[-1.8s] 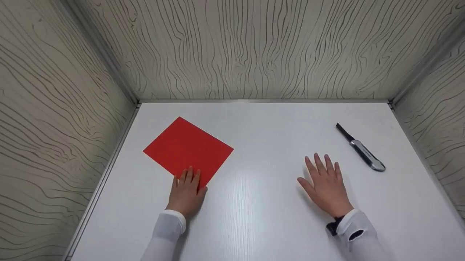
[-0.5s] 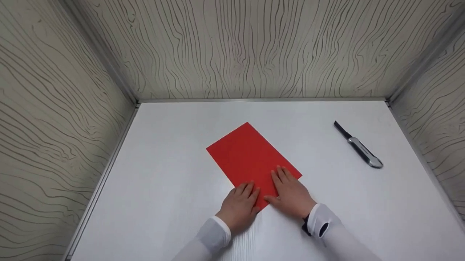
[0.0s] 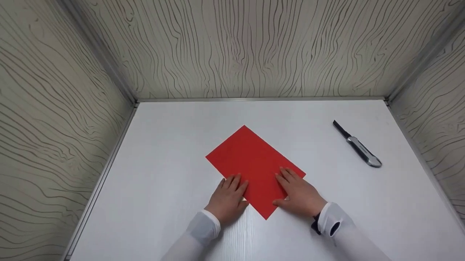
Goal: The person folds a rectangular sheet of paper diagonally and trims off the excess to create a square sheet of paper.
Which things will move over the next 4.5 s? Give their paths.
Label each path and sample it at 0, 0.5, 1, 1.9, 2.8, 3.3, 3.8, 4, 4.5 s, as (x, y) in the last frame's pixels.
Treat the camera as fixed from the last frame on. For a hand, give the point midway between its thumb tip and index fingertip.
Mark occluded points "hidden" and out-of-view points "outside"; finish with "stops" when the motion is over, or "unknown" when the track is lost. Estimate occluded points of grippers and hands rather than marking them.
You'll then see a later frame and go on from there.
left hand: (252, 201) (253, 202) (256, 204) (258, 201) (254, 199) (251, 197) (251, 194) (249, 191) (246, 187)
right hand: (280, 196) (289, 196) (286, 205) (286, 204) (287, 198) (298, 189) (299, 187) (300, 186) (301, 177)

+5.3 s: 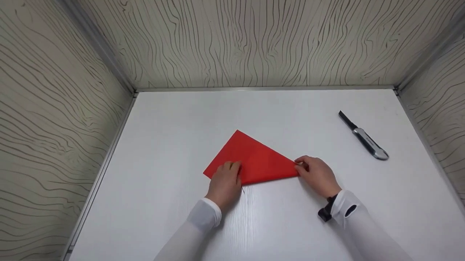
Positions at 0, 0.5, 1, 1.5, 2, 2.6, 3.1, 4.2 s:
left hand: (249, 182) (255, 188) (260, 191) (268, 192) (271, 195) (270, 192) (263, 186) (265, 186)

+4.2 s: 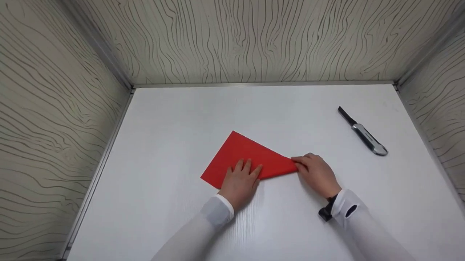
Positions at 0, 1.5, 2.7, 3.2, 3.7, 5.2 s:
right hand: (299, 169) (300, 168) (305, 172) (305, 171) (305, 171) (269, 194)

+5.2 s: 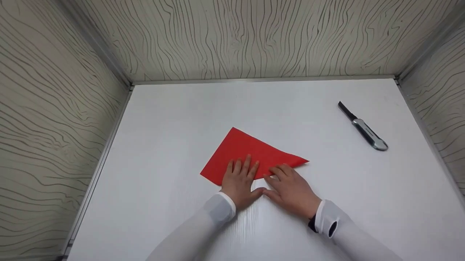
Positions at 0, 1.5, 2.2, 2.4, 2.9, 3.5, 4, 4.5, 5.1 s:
left hand: (265, 184) (271, 197) stops
right hand: (269, 190) (274, 188) (272, 190) (270, 192) (270, 191) (271, 190) (281, 188) (294, 184) (312, 179)

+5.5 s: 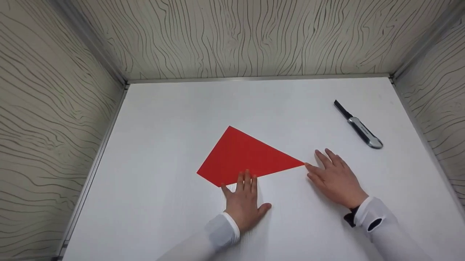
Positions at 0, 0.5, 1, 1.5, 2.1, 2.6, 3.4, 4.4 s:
red sheet of paper: (243, 157) (242, 158) (248, 154) (255, 154) (262, 158) stops
left hand: (267, 196) (267, 197) (262, 194) (261, 186) (260, 177) (259, 176) (233, 157) (239, 152)
right hand: (315, 175) (312, 171) (287, 186) (285, 198) (283, 191) (285, 168) stops

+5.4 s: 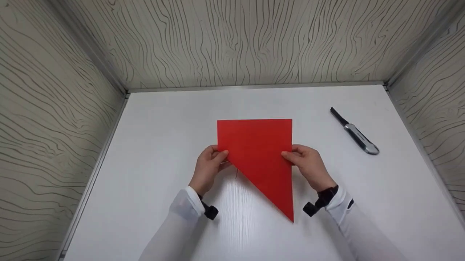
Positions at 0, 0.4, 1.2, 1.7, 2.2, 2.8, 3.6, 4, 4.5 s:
red sheet of paper: (262, 156) (263, 154) (268, 153) (271, 154) (271, 155) (274, 166) (274, 172) (272, 170) (259, 166)
right hand: (288, 158) (290, 157) (298, 152) (302, 150) (302, 150) (303, 150) (305, 153) (304, 155) (313, 149)

